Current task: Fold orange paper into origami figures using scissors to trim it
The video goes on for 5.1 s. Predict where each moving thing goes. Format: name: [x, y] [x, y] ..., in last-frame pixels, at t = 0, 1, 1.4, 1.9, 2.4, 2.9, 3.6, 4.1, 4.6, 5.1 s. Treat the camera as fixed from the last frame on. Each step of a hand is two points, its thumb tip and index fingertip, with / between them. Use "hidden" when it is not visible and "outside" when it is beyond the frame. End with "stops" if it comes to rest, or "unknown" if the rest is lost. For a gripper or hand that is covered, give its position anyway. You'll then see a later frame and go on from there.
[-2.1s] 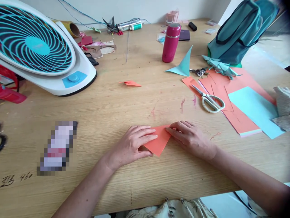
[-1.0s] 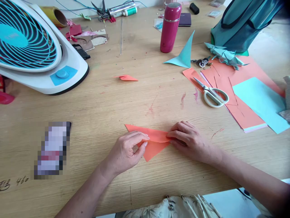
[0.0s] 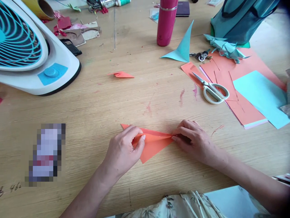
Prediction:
orange folded paper triangle: [149, 142] [151, 141] [151, 140] [136, 132] [135, 131] [134, 130] [136, 132] [137, 131] stops
left hand: [141, 135]/[142, 141] [141, 131]/[139, 138] [143, 132]/[142, 137] [161, 138]/[164, 144] [164, 138]/[165, 143] [164, 138]/[164, 143] [172, 137]/[174, 139] [172, 136]/[176, 138] [173, 134]/[178, 136] [172, 134]/[175, 137]
right hand: [174, 136]/[173, 137] [182, 152]/[173, 139] [178, 139]/[175, 139] [177, 135]/[177, 140] [179, 136]/[178, 138] [180, 135]/[180, 138] [187, 145]/[181, 142] [188, 146]/[180, 138] [189, 148]/[179, 138] [189, 148]/[178, 136]

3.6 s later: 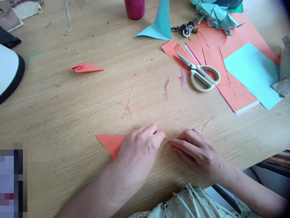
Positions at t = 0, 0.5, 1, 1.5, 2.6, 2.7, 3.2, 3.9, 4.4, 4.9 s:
orange folded paper triangle: [115, 144] [114, 142] [114, 142] [114, 141] [113, 141] [113, 141] [113, 143] [114, 143] [114, 143] [143, 152]
left hand: [159, 141]/[162, 142] [159, 139]/[164, 140] [159, 137]/[166, 138] [158, 137]/[162, 140] [158, 136]/[158, 141] [157, 135]/[157, 141] [156, 135]/[157, 139] [155, 135]/[157, 138] [155, 134]/[158, 139] [137, 143]/[137, 150]
right hand: [177, 148]/[170, 145] [178, 149]/[167, 142] [178, 151]/[167, 141] [178, 151]/[165, 139] [175, 149]/[165, 140] [175, 149]/[165, 140] [174, 149]/[164, 139] [175, 150]/[164, 140] [173, 150]/[164, 141] [174, 150]/[163, 138]

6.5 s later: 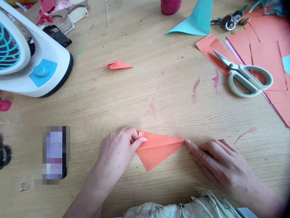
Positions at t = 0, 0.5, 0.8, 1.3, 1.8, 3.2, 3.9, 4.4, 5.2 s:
orange folded paper triangle: [153, 148] [153, 147] [154, 149] [155, 143] stops
left hand: [141, 138]/[135, 146] [141, 139]/[132, 145] [143, 138]/[146, 141] [158, 157]/[162, 140] [159, 161]/[165, 138] [168, 168]/[171, 140] stops
right hand: [199, 157]/[187, 141] [199, 156]/[187, 141] [200, 157]/[187, 142] [197, 156]/[186, 142] [197, 156]/[187, 143] [198, 158]/[185, 142] [197, 158]/[186, 142] [198, 159]/[186, 147] [195, 159]/[177, 142]

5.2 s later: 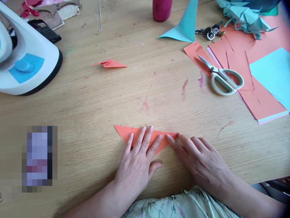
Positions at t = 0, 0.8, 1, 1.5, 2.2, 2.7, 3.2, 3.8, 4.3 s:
orange folded paper triangle: [148, 137] [148, 137] [148, 137] [148, 137] [147, 142] [144, 143] [144, 143] [140, 138] [140, 135]
left hand: [163, 161]/[162, 134] [163, 161]/[161, 135] [163, 162]/[161, 135] [163, 169]/[155, 138] [156, 172]/[143, 140] [146, 171]/[134, 142] [146, 172]/[134, 143] [136, 147]/[133, 127] [134, 134]/[134, 127]
right hand: [186, 152]/[169, 137] [181, 153]/[165, 139] [181, 152]/[165, 140] [181, 151]/[164, 138] [180, 151]/[165, 138] [170, 152]/[158, 140] [173, 150]/[163, 140] [173, 179]/[158, 169] [154, 155]/[145, 148]

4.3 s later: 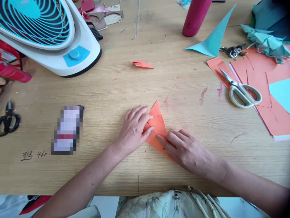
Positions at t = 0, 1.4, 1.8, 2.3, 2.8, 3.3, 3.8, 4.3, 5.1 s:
orange folded paper triangle: [157, 127] [167, 140] [169, 144] [164, 146] [166, 147] [172, 135] [174, 107] [170, 111] [163, 115]
left hand: [151, 126]/[152, 119] [162, 135]/[158, 125] [159, 135]/[158, 114] [156, 158]/[156, 136] [154, 156]/[155, 141] [159, 146]/[152, 124] [162, 122]/[157, 116] [168, 125]/[167, 116] [161, 120]/[165, 119]
right hand: [167, 147]/[160, 140] [168, 127]/[159, 118] [174, 126]/[171, 123] [178, 146]/[174, 135] [183, 152]/[183, 155] [194, 145]/[195, 147] [196, 119]/[188, 111] [170, 123]/[168, 126] [179, 128]/[191, 99]

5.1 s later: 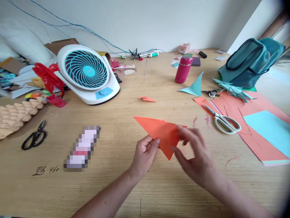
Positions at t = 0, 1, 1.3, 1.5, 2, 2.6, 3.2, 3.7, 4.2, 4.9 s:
orange folded paper triangle: [164, 134] [168, 142] [168, 143] [168, 145] [166, 149] [165, 150] [167, 150] [167, 147] [160, 133] [163, 129]
left hand: [163, 138]/[166, 138] [166, 142]/[169, 144] [165, 142]/[167, 143] [164, 142]/[167, 143] [162, 140]/[164, 140] [163, 140]/[164, 139] [160, 136]/[167, 144] [165, 144]/[168, 140] [157, 133]/[159, 131] [164, 139]/[161, 141]
right hand: [176, 145]/[179, 123] [169, 143]/[170, 141] [170, 144]/[172, 144] [169, 145]/[171, 144] [172, 140]/[170, 141] [173, 141]/[169, 141] [175, 143]/[170, 146] [175, 138]/[174, 129] [169, 142]/[169, 148] [161, 149]/[168, 158]

